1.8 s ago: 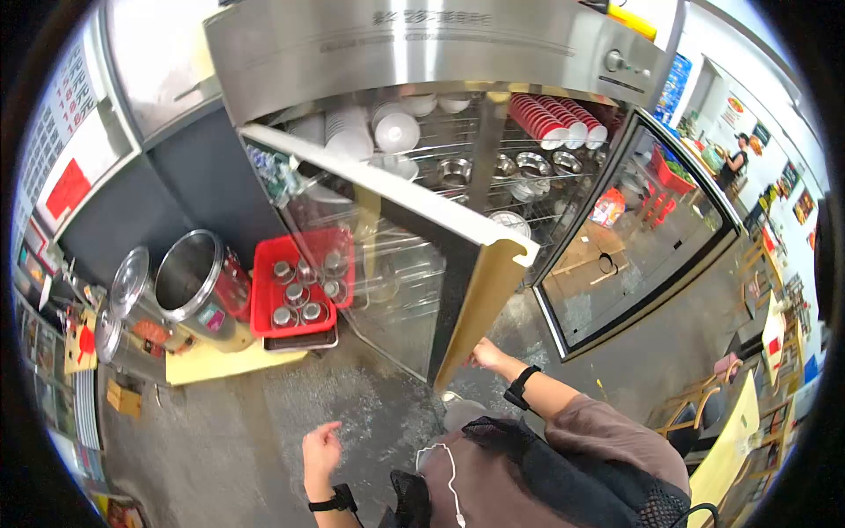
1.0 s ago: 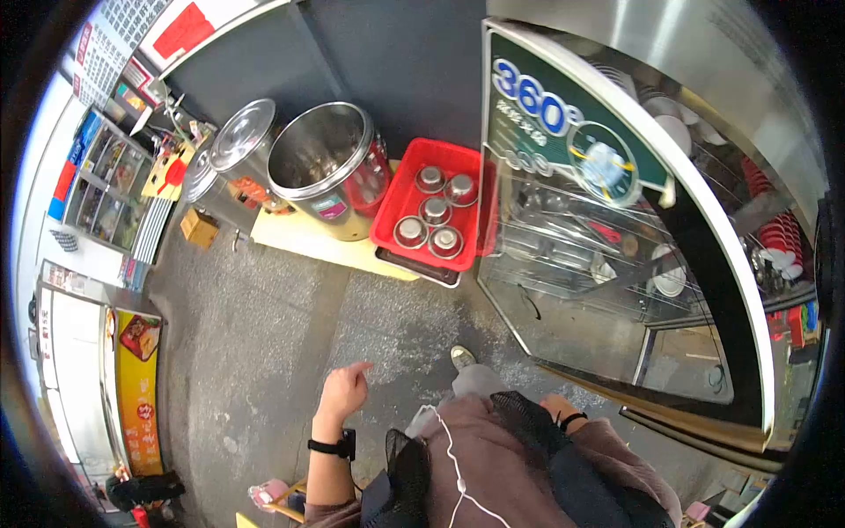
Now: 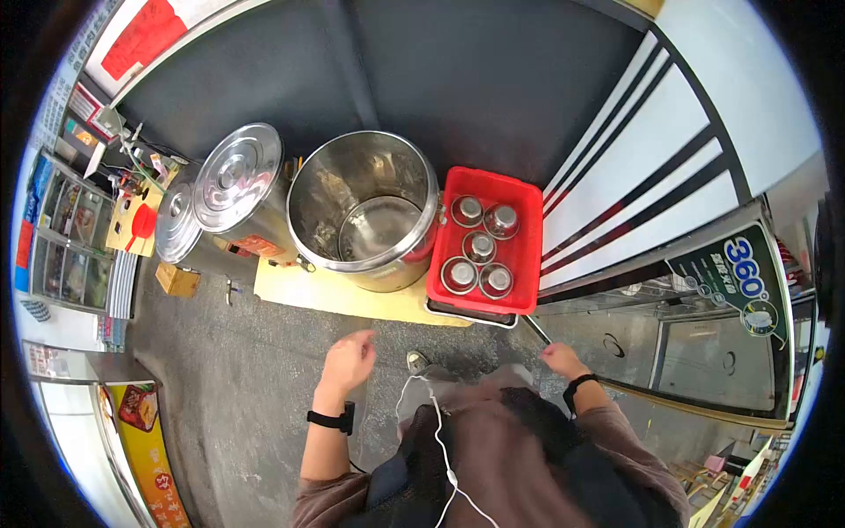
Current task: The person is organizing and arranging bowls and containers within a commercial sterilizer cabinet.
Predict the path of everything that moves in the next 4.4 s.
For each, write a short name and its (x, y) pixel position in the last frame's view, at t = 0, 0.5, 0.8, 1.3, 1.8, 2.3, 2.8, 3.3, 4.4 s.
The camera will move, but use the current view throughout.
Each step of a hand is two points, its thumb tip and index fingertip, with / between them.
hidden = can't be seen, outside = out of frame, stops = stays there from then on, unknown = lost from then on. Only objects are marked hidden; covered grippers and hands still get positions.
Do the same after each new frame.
small steel bowl: (459, 275) (459, 275) (459, 275) (459, 273) (463, 255) (447, 290) (434, 330) (433, 339) (429, 281)
larger steel bowl: (502, 220) (502, 220) (502, 220) (502, 220) (502, 220) (502, 220) (502, 220) (502, 220) (484, 226)
left hand: (370, 348)/(372, 335) (383, 334)/(385, 327) (405, 337)/(404, 332) (420, 332)/(418, 328) (436, 286)/(436, 296) (440, 297)/(441, 302) (419, 329)/(414, 331) (416, 337)/(408, 339) (403, 278)/(409, 277)
right hand: (543, 357)/(544, 358) (476, 302)/(487, 288) (458, 284)/(471, 259) (456, 286)/(461, 259) (458, 267)/(475, 239) (462, 288)/(448, 268) (460, 283)/(462, 259) (458, 273)/(456, 259) (499, 212)/(489, 202)

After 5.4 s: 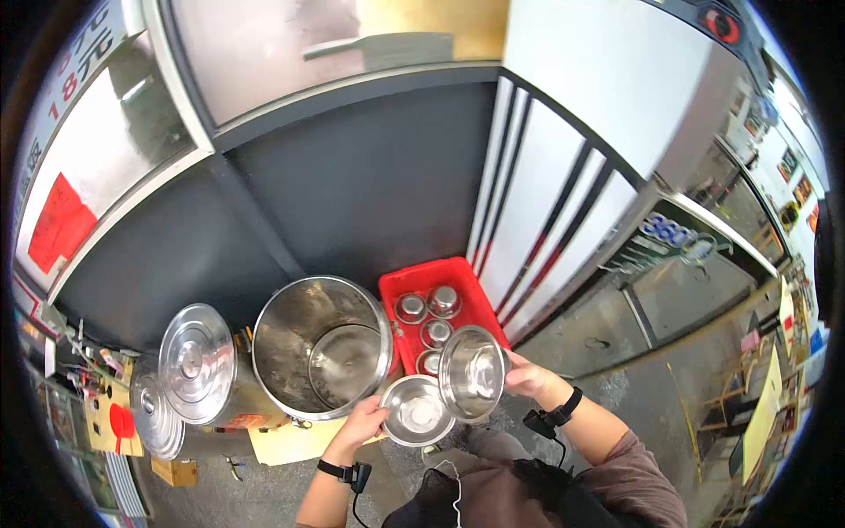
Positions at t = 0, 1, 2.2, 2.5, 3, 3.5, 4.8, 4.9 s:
small steel bowl: (417, 411) (702, 428) (699, 322) (700, 307) (696, 253) (694, 214) (679, 202) (679, 202)
larger steel bowl: (471, 374) (725, 448) (726, 274) (722, 243) (708, 213) (703, 197) stops
left hand: (391, 410)/(397, 408) (698, 416)/(694, 416) (695, 326)/(688, 327) (697, 315)/(693, 318) (690, 258)/(687, 258) (689, 220)/(688, 220) (698, 237)/(693, 239) (695, 246)/(690, 248)
right hand: (507, 381)/(467, 348) (728, 463)/(725, 442) (737, 275)/(722, 271) (733, 246)/(719, 233) (707, 221)/(712, 213) (698, 204)/(709, 200) (691, 205)/(696, 194) (695, 207)/(699, 200)

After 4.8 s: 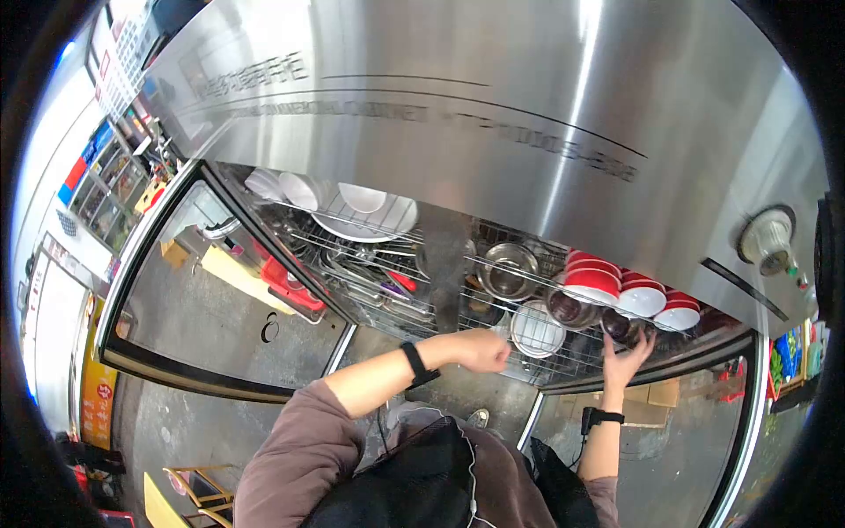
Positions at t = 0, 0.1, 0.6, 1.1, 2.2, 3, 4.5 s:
left hand: (501, 368)/(495, 362) (460, 363)/(458, 359) (292, 227)/(291, 206) (306, 229)/(302, 207) stops
right hand: (611, 337)/(641, 331) (608, 345)/(627, 341) (388, 319)/(388, 319) (352, 226)/(351, 224) (371, 215)/(385, 210) (370, 214)/(389, 205) (366, 217)/(382, 219)

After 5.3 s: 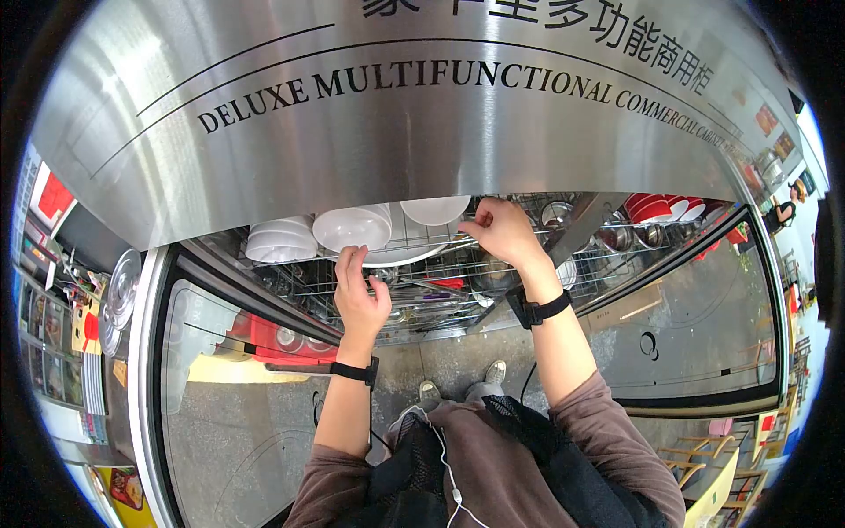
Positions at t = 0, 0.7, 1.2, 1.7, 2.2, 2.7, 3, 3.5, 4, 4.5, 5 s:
left hand: (371, 280)/(362, 248) (368, 279)/(361, 248) (369, 280)/(362, 249) (370, 279)/(360, 248) (377, 271)/(358, 241) stops
right hand: (461, 227)/(481, 229) (470, 226)/(480, 231) (477, 229)/(478, 229) (483, 261)/(499, 266) (666, 236)/(656, 232) (665, 209)/(660, 209) (670, 217)/(666, 213) (677, 232)/(674, 222) (587, 193)/(587, 184) (579, 186)/(579, 177) (609, 201)/(606, 192)

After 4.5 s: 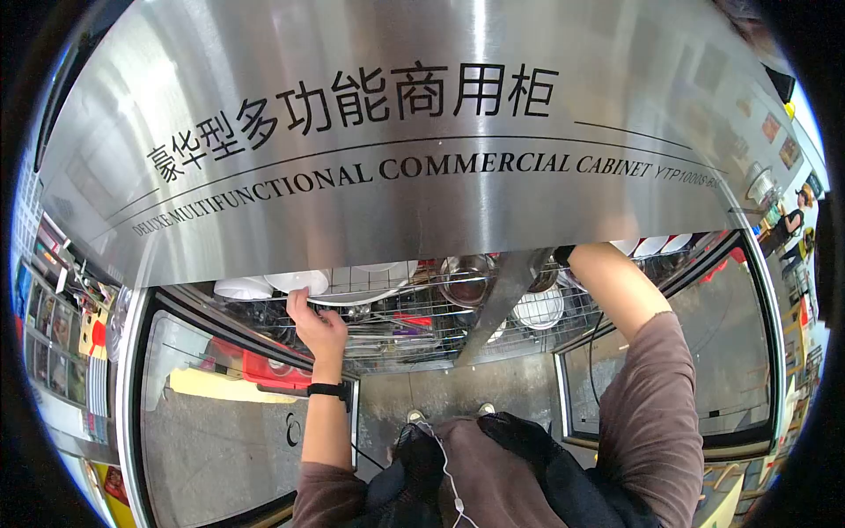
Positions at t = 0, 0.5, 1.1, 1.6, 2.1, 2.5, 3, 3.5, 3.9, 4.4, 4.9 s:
left hand: (320, 314)/(304, 288) (320, 309)/(300, 286) (332, 315)/(303, 287) (332, 316)/(302, 287) (326, 314)/(302, 286) (322, 314)/(303, 286) (321, 310)/(302, 283) (455, 317)/(456, 274) (461, 307)/(454, 274) (454, 305)/(456, 273) (450, 303)/(457, 273)
right hand: (526, 228)/(528, 218) (550, 245)/(550, 235) (611, 237)/(614, 240) (634, 237)/(633, 247) (557, 239)/(556, 218) (533, 221)/(533, 201) (565, 233)/(577, 218) (604, 248)/(605, 244) (623, 249)/(626, 241) (580, 225)/(582, 209) (575, 209)/(579, 196)

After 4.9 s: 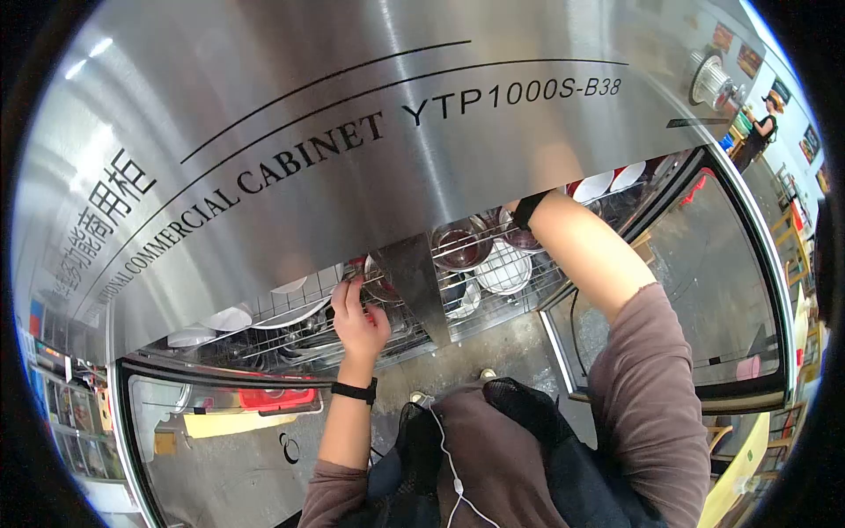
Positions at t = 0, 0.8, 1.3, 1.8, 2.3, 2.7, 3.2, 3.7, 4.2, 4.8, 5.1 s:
red bowl with white inside: (593, 186) (587, 192) (607, 181) (482, 220) (373, 260) (359, 267) (350, 272) (344, 276) (346, 275) hidden hidden
red bowl with white inside: hidden hidden hidden (588, 187) (588, 187) (588, 187) (589, 186) (599, 178) (564, 197) (362, 273) (361, 272)
left hand: (366, 306)/(357, 277) (367, 302)/(353, 277) (368, 306)/(352, 278) (362, 307)/(355, 276) (362, 285)/(352, 255) (357, 283)/(348, 278) (350, 284)/(339, 269) (347, 284)/(335, 267) (345, 285)/(339, 269) stops
right hand: (464, 174)/(468, 157) (594, 175)/(586, 180) (620, 173)/(615, 180) (507, 229)/(501, 219) (439, 245)/(436, 240) (424, 238)/(424, 236) (576, 181)/(579, 180) (577, 171)/(581, 172) (561, 199)/(562, 187) (460, 239)/(438, 236) (458, 244)/(451, 232)

